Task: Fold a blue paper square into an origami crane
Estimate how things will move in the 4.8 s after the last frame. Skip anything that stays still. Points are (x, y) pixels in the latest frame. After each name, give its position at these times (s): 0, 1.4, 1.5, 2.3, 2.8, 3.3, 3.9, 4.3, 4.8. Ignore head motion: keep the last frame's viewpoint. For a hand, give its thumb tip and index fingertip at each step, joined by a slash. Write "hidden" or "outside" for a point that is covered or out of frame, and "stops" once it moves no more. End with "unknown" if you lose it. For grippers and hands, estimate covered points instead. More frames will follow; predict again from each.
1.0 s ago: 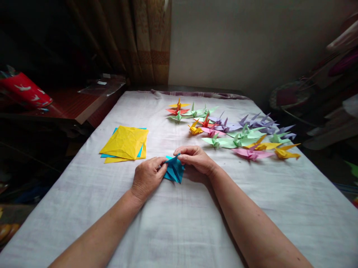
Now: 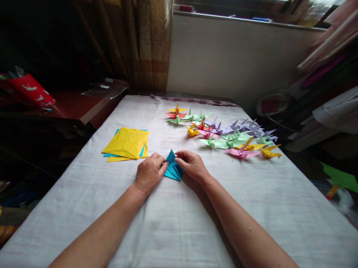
left hand: (166, 162)/(165, 165) (167, 160)/(168, 156) (166, 158)/(168, 154) (176, 176)/(180, 165) (172, 161)/(174, 151) (166, 168)/(169, 155) (169, 175)/(169, 168) (169, 171)/(168, 164) (167, 168)/(167, 161)
right hand: (176, 159)/(174, 156) (177, 192)/(170, 178) (178, 195)/(171, 179) (179, 197)/(173, 178) (178, 196)/(172, 178) (179, 194)/(172, 180) (180, 182)/(175, 175) (180, 174)/(177, 174) (185, 169)/(183, 174)

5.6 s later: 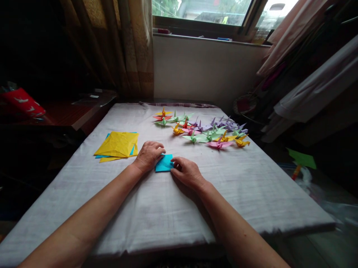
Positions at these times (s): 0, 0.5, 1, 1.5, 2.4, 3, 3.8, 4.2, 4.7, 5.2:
folded blue origami paper: (164, 163) (164, 161) (165, 161) (165, 161) (161, 157) (159, 156) (158, 160) (157, 162) (157, 155) (157, 157)
left hand: (163, 155)/(165, 154) (166, 173)/(165, 167) (162, 165)/(162, 166) (159, 160)/(158, 157) (157, 152)/(155, 156) (157, 149)/(155, 157) (157, 148)/(156, 155) (157, 148)/(156, 154) (154, 145)/(153, 154) (156, 150)/(155, 156)
right hand: (173, 169)/(170, 164) (175, 166)/(170, 164) (175, 164)/(171, 163) (172, 168)/(167, 166) (168, 156)/(166, 153) (165, 152)/(165, 152) (167, 151)/(164, 151) (160, 156)/(161, 157) stops

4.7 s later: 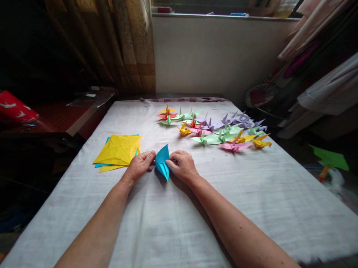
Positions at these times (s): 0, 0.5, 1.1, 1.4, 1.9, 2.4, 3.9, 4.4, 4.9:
left hand: (159, 152)/(158, 161) (161, 157)/(160, 163) (162, 161)/(162, 164) (162, 161)/(161, 162) (159, 163)/(160, 155) (161, 181)/(169, 171) (163, 206)/(168, 180) (161, 207)/(167, 187) (161, 188)/(162, 186)
right hand: (167, 161)/(168, 164) (168, 161)/(169, 164) (168, 161)/(169, 164) (166, 154)/(166, 154) (165, 151)/(165, 152) (164, 151)/(166, 152) (162, 148)/(167, 143) (161, 148)/(167, 144) (164, 170)/(169, 149)

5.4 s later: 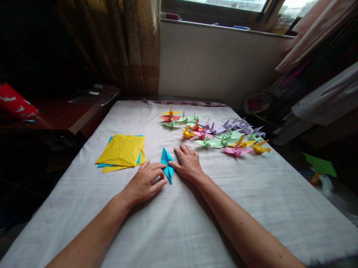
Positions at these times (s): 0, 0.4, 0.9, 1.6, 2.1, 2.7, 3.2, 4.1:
folded blue origami paper: (167, 165) (167, 164) (169, 162) (169, 164) (174, 163) (174, 167) (177, 168) (171, 168)
left hand: (164, 181)/(164, 182) (161, 175)/(162, 170) (166, 179)/(172, 170) (172, 179)/(171, 163) (172, 180)/(170, 163) (171, 182)/(172, 168) (177, 181)/(177, 166) (166, 188)/(168, 172)
right hand: (169, 162)/(174, 149) (168, 182)/(168, 166) (174, 173)/(171, 162) (170, 176)/(168, 160) (177, 176)/(178, 160) (175, 184)/(175, 165) (175, 185)/(175, 166) (165, 183)/(164, 164)

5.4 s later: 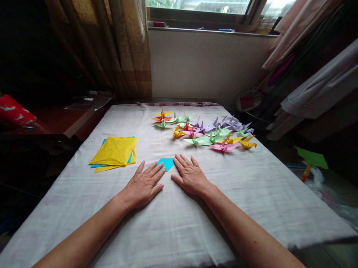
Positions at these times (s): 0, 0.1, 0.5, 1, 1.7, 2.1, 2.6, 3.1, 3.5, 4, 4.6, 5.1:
left hand: (162, 185)/(167, 169) (159, 187)/(163, 171) (158, 171)/(161, 168) (158, 171)/(159, 170) (160, 168)/(157, 170) (159, 168)/(157, 169) (160, 167)/(157, 168) (156, 167)/(158, 168) (160, 170)/(163, 168) (164, 175)/(162, 170) (171, 186)/(164, 169) (170, 185)/(165, 167)

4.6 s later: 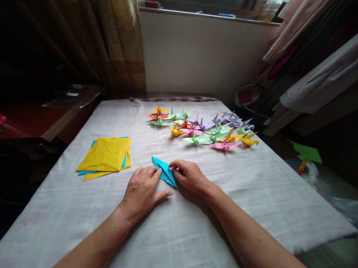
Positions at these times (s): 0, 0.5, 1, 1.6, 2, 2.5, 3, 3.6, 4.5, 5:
folded blue origami paper: (166, 172) (166, 173) (163, 173) (162, 171) (159, 173) stops
left hand: (171, 192)/(163, 173) (171, 191)/(164, 171) (171, 191)/(167, 173) (155, 180)/(160, 178) (154, 182)/(155, 179) (155, 183)/(157, 182) (156, 179)/(156, 180) (156, 177)/(156, 177) (153, 179)/(155, 176) (157, 185)/(159, 180)
right hand: (176, 171)/(168, 169) (170, 169)/(164, 169) (165, 176)/(166, 175) (166, 175)/(165, 174) (162, 178)/(165, 181) (161, 182)/(160, 178) (161, 176)/(162, 177) (163, 173)/(163, 176) (167, 172)/(168, 175) (164, 181)/(160, 175)

